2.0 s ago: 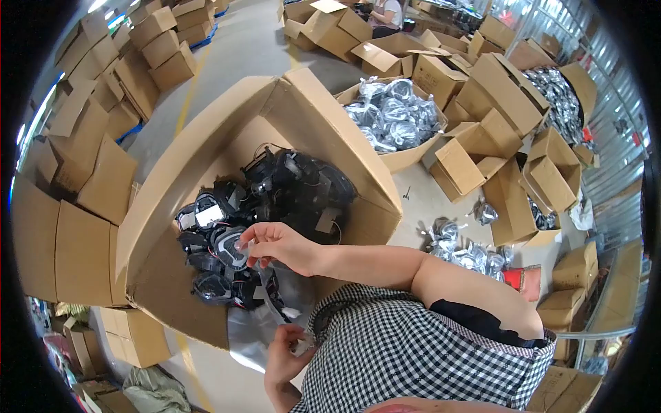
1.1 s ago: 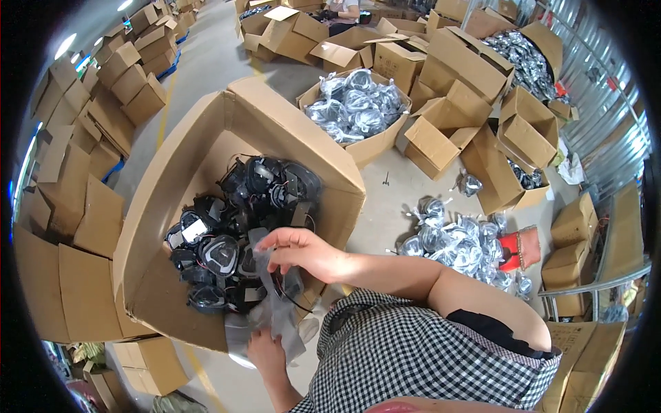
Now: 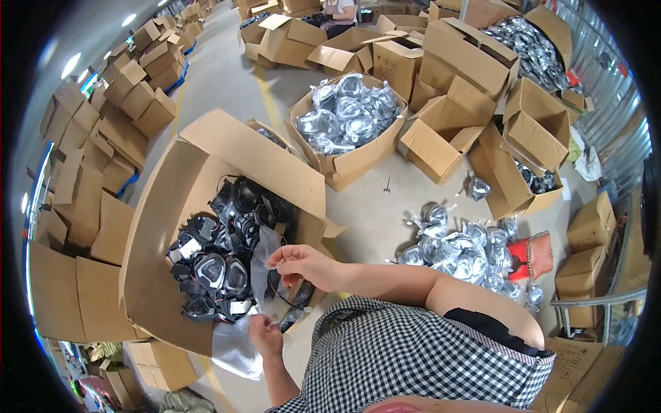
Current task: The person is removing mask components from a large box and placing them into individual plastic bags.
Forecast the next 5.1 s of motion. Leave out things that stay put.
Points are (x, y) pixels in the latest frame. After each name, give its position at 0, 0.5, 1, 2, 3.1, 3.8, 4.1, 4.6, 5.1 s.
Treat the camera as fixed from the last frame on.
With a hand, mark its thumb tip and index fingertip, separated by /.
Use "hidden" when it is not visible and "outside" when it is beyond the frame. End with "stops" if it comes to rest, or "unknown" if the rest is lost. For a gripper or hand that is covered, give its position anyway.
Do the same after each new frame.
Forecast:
clear plastic bag: (275, 279) (279, 263) (337, 282) (352, 275) hidden hidden hidden hidden hidden
black mask component: (290, 294) (281, 272) (338, 288) (351, 277) hidden hidden hidden hidden hidden
clear plastic bag: hidden hidden hidden hidden (249, 351) (247, 356) (238, 331) (243, 328) (239, 310)
left hand: (272, 321)/(269, 324) (284, 318)/(275, 329) (318, 358)/(329, 353) (356, 297)/(338, 301) (249, 377)/(254, 377) (234, 361)/(237, 365) (240, 369)/(243, 375) (212, 360)/(217, 361) (230, 331)/(224, 322)
right hand: (278, 268)/(270, 266) (272, 210)/(262, 201) (318, 200)/(306, 188) (375, 297)/(363, 287) (372, 268)/(369, 262) (239, 345)/(238, 341) (229, 268)/(230, 267) (269, 274)/(266, 272) (254, 291)/(241, 287)

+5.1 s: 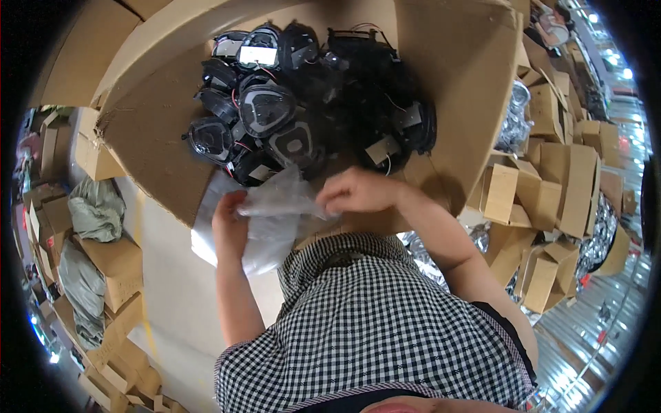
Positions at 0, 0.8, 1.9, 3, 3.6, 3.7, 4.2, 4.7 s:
clear plastic bag: (281, 201) (275, 165) (268, 184) (287, 154) (309, 218) (302, 229) (302, 261) (308, 230)
black mask component: hidden (368, 114) (286, 250) (291, 150) (324, 216) (333, 226) (334, 251) (318, 223)
left hand: (242, 211)/(240, 192) (228, 180)/(221, 165) (228, 182)/(241, 163) (252, 224)/(242, 216) (240, 237)/(235, 219) (250, 249)/(253, 235) (254, 265)/(249, 256) (269, 203)/(297, 220)
right hand: (329, 205)/(311, 179) (377, 113)/(382, 91) (309, 229)/(266, 167) (319, 142)/(358, 103) (360, 213)/(360, 219) (373, 223)/(375, 231) (349, 213)/(353, 203) (306, 280)/(318, 271)

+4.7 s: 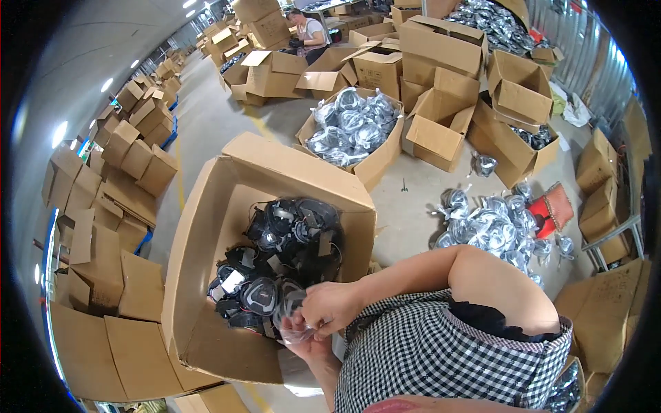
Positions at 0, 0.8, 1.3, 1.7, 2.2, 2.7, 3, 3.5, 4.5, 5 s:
clear plastic bag: (296, 315) (361, 289) (451, 246) hidden hidden hidden hidden hidden hidden hidden
black mask component: (296, 308) (365, 302) (450, 251) hidden hidden hidden hidden hidden hidden hidden
clear plastic bag: hidden hidden (317, 356) (319, 357) (303, 349) (328, 321) (322, 320) (319, 312) (304, 317) (284, 368)
black mask component: (290, 297) (290, 297) (290, 297) (290, 297) (290, 297) (290, 297) (290, 297) (290, 297) (290, 297) (311, 317)
left hand: (276, 324)/(292, 317) (306, 337)/(306, 334) (321, 371)/(313, 372) (290, 367)/(288, 369) (285, 366)/(276, 368) (326, 330)/(329, 330) (303, 338)/(307, 334) (313, 335)/(306, 329) (284, 322)/(284, 318) (302, 336)/(299, 334)
right hand: (320, 336)/(322, 326) (401, 245)/(398, 241) (468, 226)/(469, 226) (421, 235)/(424, 240) (298, 330)/(286, 321) (321, 313)/(320, 310) (332, 300)/(331, 297) (342, 305)/(337, 306) (310, 237)/(296, 219) (307, 311)/(280, 305)

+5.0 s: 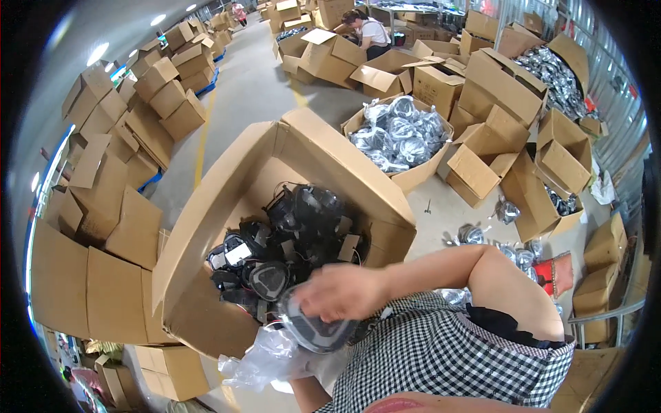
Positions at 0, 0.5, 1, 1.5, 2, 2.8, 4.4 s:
clear plastic bag: (266, 358) (306, 339) (286, 306) (301, 301) (327, 320) (307, 326) hidden
black mask component: (318, 320) (382, 291) (328, 326) (318, 306) (334, 312) (319, 324) hidden
left hand: (294, 332)/(292, 329) (276, 333)/(271, 335) (286, 342)/(281, 321) (292, 352)/(293, 347) (339, 364)/(326, 356) (305, 372)/(281, 366) (302, 384)/(301, 393)
right hand: (330, 321)/(305, 308) (385, 278)/(357, 259) (310, 311)/(294, 306) (309, 289)/(306, 274) (327, 282)/(336, 278) (304, 274)/(285, 264) (476, 300)/(474, 294)

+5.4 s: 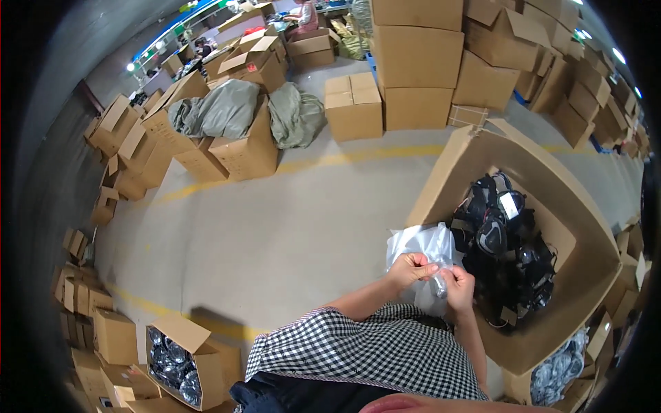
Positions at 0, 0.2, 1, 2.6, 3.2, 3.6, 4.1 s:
clear plastic bag: (432, 274) (450, 267) (477, 269) (462, 288) (467, 282) (485, 254) (486, 276)
black mask component: (492, 235) (492, 235) (492, 235) (507, 288) (544, 301) (472, 334) (500, 290)
left hand: (436, 266)/(430, 271) (416, 254)/(419, 263) (475, 327)/(488, 310) (483, 294)/(484, 290) (481, 241)/(496, 231) (509, 238)/(515, 234) (432, 278)/(429, 267)
right hand: (442, 273)/(442, 271) (473, 266)/(471, 267) (472, 298)/(474, 271) (528, 301)/(529, 288) (568, 317)/(552, 287) (522, 333)/(489, 281) (524, 290)/(517, 274)

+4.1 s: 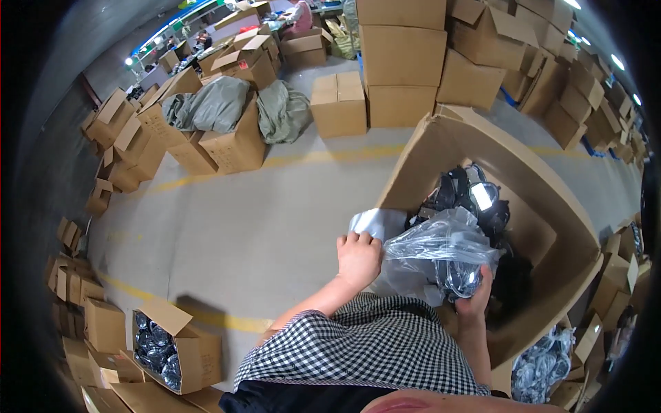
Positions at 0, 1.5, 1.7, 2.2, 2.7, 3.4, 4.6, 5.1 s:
clear plastic bag: (439, 251) (448, 280) (460, 305) (428, 362) (393, 379) hidden hidden hidden
black mask component: (458, 268) (445, 280) (464, 303) (425, 359) (394, 378) hidden hidden hidden
clear plastic bag: hidden hidden hidden hidden (407, 271) (443, 288) (415, 272) (411, 269)
clear plastic bag: hidden hidden hidden hidden hidden (449, 292) (450, 269) (443, 252)
left hand: (382, 251)/(380, 240) (390, 251)/(401, 242) (427, 289)/(443, 292) (401, 362)/(400, 361) (450, 295)/(442, 291) (444, 286)/(440, 290) (403, 266)/(406, 258) (391, 241)/(397, 238)
right hand: (483, 268)/(476, 252) (490, 315)/(509, 302) (423, 357)/(441, 323) (395, 409)/(403, 393) (378, 399)/(385, 394) (435, 304)/(438, 308) (428, 281)/(427, 274) (433, 308)/(432, 298)

